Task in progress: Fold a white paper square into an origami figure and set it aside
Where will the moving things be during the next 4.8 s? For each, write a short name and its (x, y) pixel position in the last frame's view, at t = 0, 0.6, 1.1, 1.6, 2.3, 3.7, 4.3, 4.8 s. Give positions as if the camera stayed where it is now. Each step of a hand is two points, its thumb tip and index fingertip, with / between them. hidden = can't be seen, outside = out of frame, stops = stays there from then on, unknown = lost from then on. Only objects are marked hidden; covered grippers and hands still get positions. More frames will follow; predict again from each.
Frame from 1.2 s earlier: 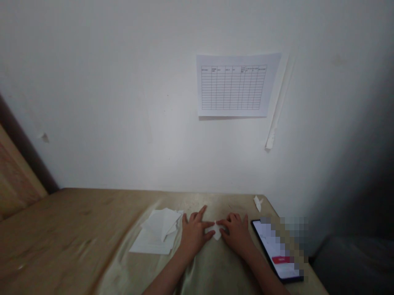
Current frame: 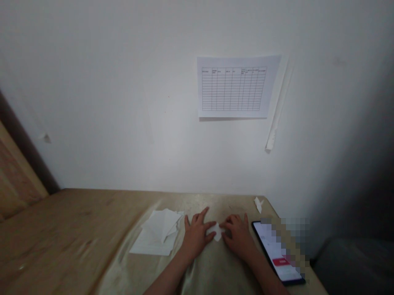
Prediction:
left hand: (214, 234)/(216, 223) (214, 234)/(215, 226) (213, 236)/(210, 234) (213, 235)/(210, 231) (217, 241)/(216, 227) (215, 233)/(216, 226) (216, 237)/(218, 227) (215, 235)/(219, 223)
right hand: (225, 233)/(220, 227) (222, 233)/(218, 224) (222, 233)/(225, 233) (223, 232)/(226, 228) (226, 231)/(221, 230) (226, 224)/(226, 224) (224, 231)/(221, 225) (225, 231)/(218, 223)

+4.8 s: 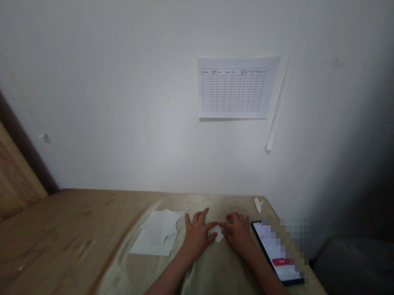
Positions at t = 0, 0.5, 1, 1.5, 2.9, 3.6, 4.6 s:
left hand: (215, 235)/(219, 223) (215, 237)/(214, 231) (215, 240)/(211, 237) (218, 242)/(212, 233) (214, 229)/(215, 230) (215, 230)/(214, 234) (215, 240)/(217, 235)
right hand: (224, 232)/(218, 224) (223, 231)/(224, 231) (223, 232)/(226, 233) (224, 232)/(228, 234) (226, 232)/(222, 228) (224, 229)/(221, 229) (225, 231)/(223, 231)

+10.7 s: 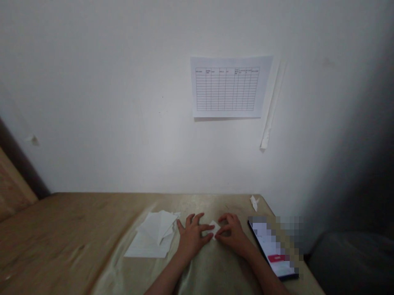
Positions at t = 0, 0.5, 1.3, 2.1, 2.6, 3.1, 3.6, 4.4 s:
left hand: (211, 236)/(214, 228) (211, 237)/(213, 228) (212, 240)/(212, 228) (206, 233)/(210, 229) (207, 230)/(208, 230) (209, 234)/(207, 232) (205, 229)/(205, 230) (206, 230)/(207, 229)
right hand: (217, 237)/(217, 238) (220, 226)/(219, 226) (217, 231)/(214, 228) (217, 239)/(214, 228) (217, 236)/(212, 233) (214, 234)/(212, 236) (215, 233)/(212, 232) (216, 232)/(210, 229)

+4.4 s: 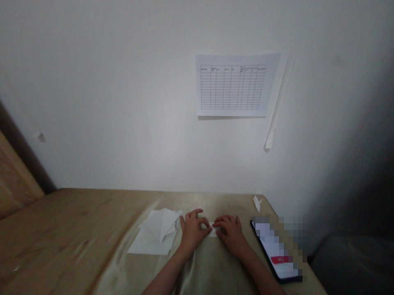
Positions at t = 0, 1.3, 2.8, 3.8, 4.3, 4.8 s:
left hand: (209, 229)/(209, 228) (209, 229)/(210, 230) (207, 230)/(210, 228) (207, 228)/(210, 225) (210, 234)/(210, 229) (214, 243)/(210, 230)

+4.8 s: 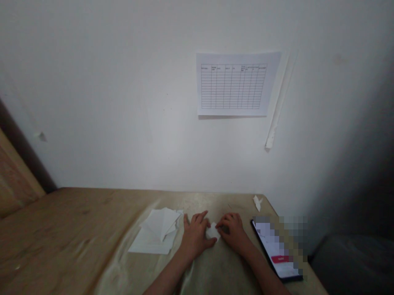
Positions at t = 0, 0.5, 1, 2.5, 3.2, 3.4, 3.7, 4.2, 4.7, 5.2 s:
left hand: (215, 242)/(211, 229) (216, 245)/(210, 230) (210, 232)/(210, 230) (211, 241)/(210, 229) (212, 243)/(210, 229) (213, 241)/(210, 229) (210, 236)/(210, 229) (212, 235)/(215, 221) (210, 233)/(214, 223) (209, 229)/(213, 217)
right hand: (219, 230)/(216, 228) (220, 229)/(216, 229) (219, 229)/(216, 229) (220, 230)/(216, 228) (220, 230)/(217, 226) (218, 236)/(217, 226) (218, 242)/(217, 225) (220, 230)/(217, 226) (219, 229)/(218, 226) (221, 226)/(221, 225)

